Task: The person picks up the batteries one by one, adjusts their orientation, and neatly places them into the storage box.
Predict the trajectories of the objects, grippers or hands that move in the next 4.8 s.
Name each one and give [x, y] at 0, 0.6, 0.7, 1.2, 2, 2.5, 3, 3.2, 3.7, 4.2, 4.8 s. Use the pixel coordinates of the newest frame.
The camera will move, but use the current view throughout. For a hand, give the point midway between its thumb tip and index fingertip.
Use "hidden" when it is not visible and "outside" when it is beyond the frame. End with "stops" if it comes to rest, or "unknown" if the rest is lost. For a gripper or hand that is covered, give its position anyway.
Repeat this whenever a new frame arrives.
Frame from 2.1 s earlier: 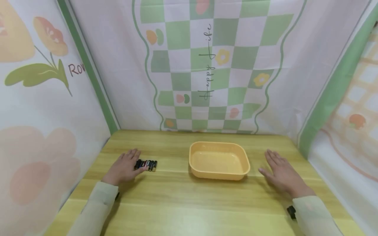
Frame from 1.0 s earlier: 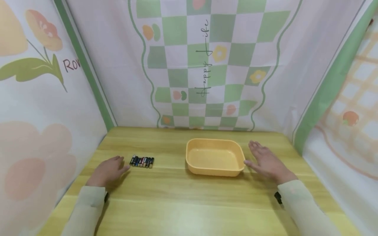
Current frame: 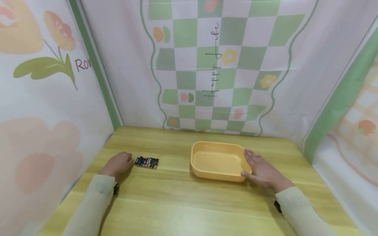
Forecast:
black AA battery with silver end: [137, 161] [137, 161] [137, 161] [137, 160] [137, 161] [135, 161] [132, 162] [133, 158] [139, 155] [143, 151] [153, 149]
left hand: [141, 159] [145, 160] [145, 159] [144, 157] [146, 159] [144, 159] [142, 159] [143, 156] [148, 152] [152, 148] [161, 146]

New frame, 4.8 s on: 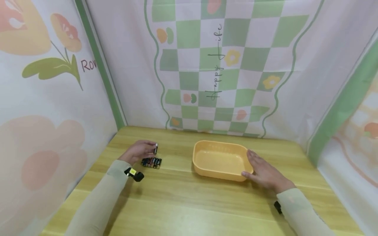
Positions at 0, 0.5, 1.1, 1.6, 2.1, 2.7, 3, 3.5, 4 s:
black AA battery with silver end: [156, 149] [168, 150] [182, 152] [190, 152] [194, 150] [205, 150] [209, 150] [218, 153] [223, 156]
left hand: [164, 146] [176, 147] [189, 149] [198, 149] [203, 146] [214, 147] [219, 147] [227, 150] [233, 153]

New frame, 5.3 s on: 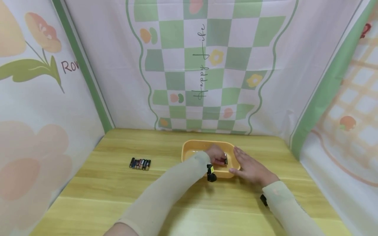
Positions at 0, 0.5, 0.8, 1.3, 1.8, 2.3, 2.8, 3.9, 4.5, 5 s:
left hand: [235, 158] [234, 161] [235, 161] [234, 161] [232, 161] [227, 163] [219, 158] [185, 150] [171, 147] [159, 145]

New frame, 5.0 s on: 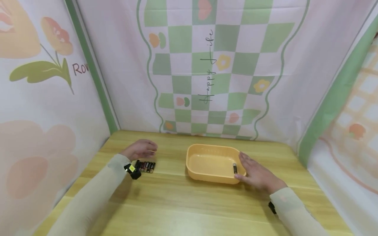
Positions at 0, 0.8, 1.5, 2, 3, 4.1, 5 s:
black AA battery: [137, 165] [137, 165] [137, 165] [136, 166] hidden [143, 157] [157, 145]
left hand: [164, 148] [151, 153] [146, 160] [145, 162] unknown

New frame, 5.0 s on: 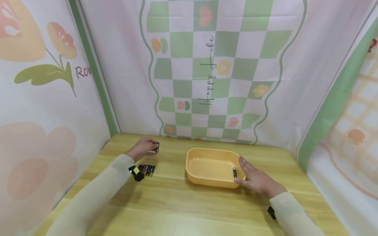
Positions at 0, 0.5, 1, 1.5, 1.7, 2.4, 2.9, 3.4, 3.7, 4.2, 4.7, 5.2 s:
black AA battery: [157, 148] [166, 144] [171, 145] [180, 144] [185, 145] [199, 148] [204, 150] [210, 153] [216, 154] [219, 158] [225, 165] [228, 168]
left hand: [166, 145] [175, 141] [181, 141] [189, 141] [194, 142] [208, 144] [214, 147] [220, 150] [225, 151] [229, 155] [234, 162] [237, 166]

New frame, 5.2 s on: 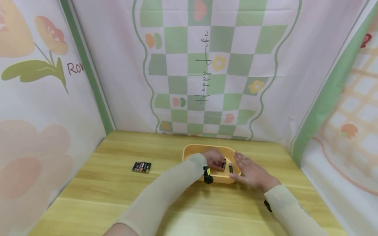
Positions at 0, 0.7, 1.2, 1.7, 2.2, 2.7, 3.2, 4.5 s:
left hand: [233, 162] [237, 166] [235, 166] [236, 166] [226, 160] [217, 155] [205, 154] [172, 155]

